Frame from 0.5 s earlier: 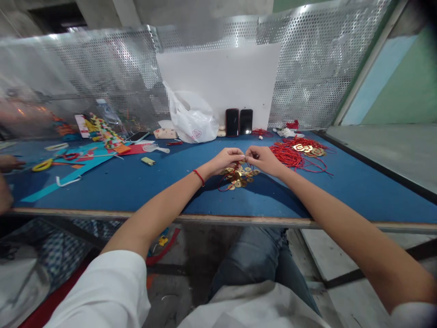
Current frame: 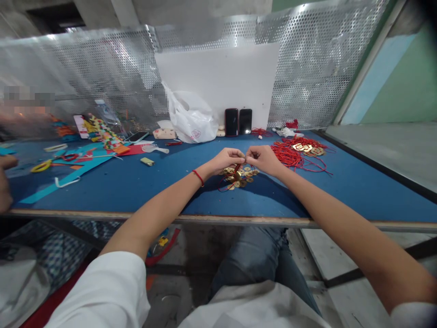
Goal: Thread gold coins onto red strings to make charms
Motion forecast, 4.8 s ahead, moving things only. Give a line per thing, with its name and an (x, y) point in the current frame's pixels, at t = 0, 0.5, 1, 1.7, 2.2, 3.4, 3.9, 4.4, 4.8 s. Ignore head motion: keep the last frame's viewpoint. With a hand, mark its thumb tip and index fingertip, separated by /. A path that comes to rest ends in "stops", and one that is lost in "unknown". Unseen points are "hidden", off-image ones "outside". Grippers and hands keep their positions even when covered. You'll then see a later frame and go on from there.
gold coin charm on red string: (237, 167) (238, 167) (238, 163) (237, 166) (238, 164) (235, 158) (238, 158) stops
left hand: (247, 162)/(244, 162) (248, 160)/(244, 160) (246, 158)/(242, 157) (245, 162)/(241, 162) (244, 159)/(241, 159) (236, 151)/(235, 151) (240, 152)/(238, 153) stops
right hand: (248, 158)/(249, 162) (257, 147)/(257, 151) (268, 141)/(269, 140) (265, 143)/(265, 141) (259, 148)/(261, 146) (245, 156)/(242, 153) (247, 151)/(248, 156) (249, 157)/(251, 161) (246, 157)/(247, 162)

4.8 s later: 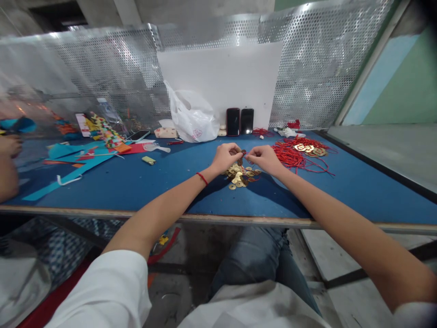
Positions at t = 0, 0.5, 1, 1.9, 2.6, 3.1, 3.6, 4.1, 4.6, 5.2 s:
left hand: (242, 154)/(242, 156) (243, 155)/(242, 155) (247, 157)/(245, 158) (247, 156)/(244, 156) (248, 159)/(245, 159) (247, 147)/(248, 156) (249, 147)/(249, 161) (250, 154)/(244, 163) (247, 160)/(239, 168) (242, 159)/(237, 166)
right hand: (247, 157)/(249, 162) (248, 157)/(251, 162) (248, 155)/(252, 151) (264, 139)/(270, 143) (242, 156)/(249, 163) (246, 148)/(254, 159) (245, 152)/(249, 157) (244, 154)/(251, 159) (245, 161)/(253, 164) (246, 160)/(243, 163)

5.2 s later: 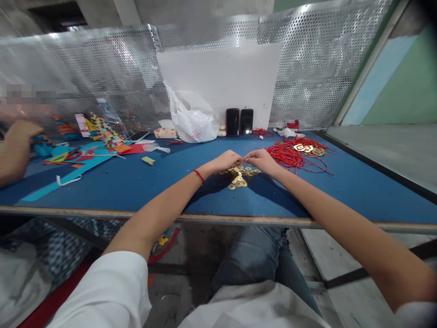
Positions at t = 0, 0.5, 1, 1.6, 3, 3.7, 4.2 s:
gold coin charm on red string: (236, 169) (235, 166) (235, 167) (235, 167) (237, 164) (231, 158) (232, 156)
gold coin: hidden hidden hidden (245, 167) (243, 159) (239, 150) (240, 147)
left hand: (241, 160)/(237, 166) (244, 155)/(242, 162) (243, 162)/(242, 164) (244, 163)/(243, 163) (245, 158)/(244, 157) (241, 149)/(239, 149) (241, 148)/(239, 148)
right hand: (245, 161)/(243, 163) (247, 156)/(244, 158) (247, 169)/(243, 169) (243, 172)/(245, 168) (245, 155)/(248, 158) (252, 144)/(250, 141) (248, 147)/(250, 149)

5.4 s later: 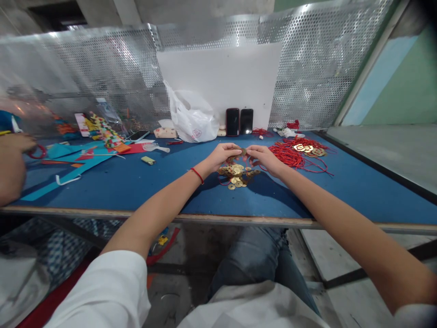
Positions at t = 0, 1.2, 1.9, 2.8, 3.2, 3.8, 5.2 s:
right hand: (244, 152)/(245, 156) (249, 151)/(246, 155) (252, 163)/(256, 167) (243, 163)/(240, 164) (247, 154)/(248, 158) (245, 161)/(247, 165) (252, 147)/(254, 148)

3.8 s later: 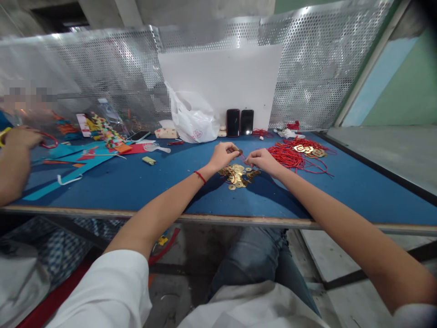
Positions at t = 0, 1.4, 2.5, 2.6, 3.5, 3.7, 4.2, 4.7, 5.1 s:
gold coin charm on red string: (234, 159) (237, 161) (239, 160) (240, 160) (234, 162) (233, 161) (233, 163) (233, 163) (238, 171)
left hand: (239, 153)/(239, 154) (246, 155)/(242, 155) (244, 153)/(242, 153) (244, 148)/(244, 155) (243, 150)/(244, 155) (241, 151)/(243, 154) (243, 155)/(243, 158) (244, 154)/(243, 158) (250, 161)/(248, 166)
right hand: (246, 161)/(248, 166) (253, 148)/(254, 149) (248, 146)/(254, 158) (246, 148)/(254, 157) (250, 148)/(252, 154) (250, 148)/(252, 154) (248, 151)/(247, 155) stops

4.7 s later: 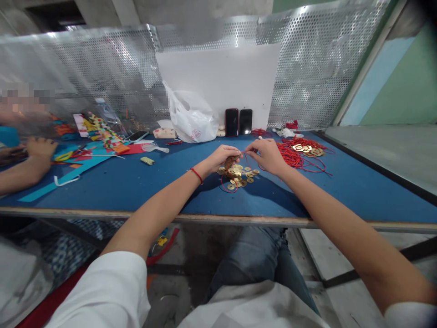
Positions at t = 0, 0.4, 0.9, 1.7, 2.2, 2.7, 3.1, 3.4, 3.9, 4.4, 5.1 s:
gold coin charm on red string: (231, 163) (236, 170) (235, 162) stops
left hand: (243, 153)/(242, 158) (249, 161)/(247, 165) (245, 150)/(245, 155) (247, 152)/(245, 158) (246, 152)/(244, 159) (246, 151)/(243, 158) (244, 152)/(241, 158) (242, 152)/(240, 158) (247, 151)/(241, 158) (246, 152)/(240, 157) (243, 149)/(242, 151)
right hand: (247, 152)/(246, 154) (246, 149)/(244, 153) (247, 148)/(243, 150) (248, 149)/(246, 153) (244, 151)/(246, 154) (245, 152)/(243, 153) (244, 152)/(245, 154) (247, 143)/(245, 154) (244, 151)/(245, 153) (244, 151)/(245, 153) (239, 155)/(244, 160)

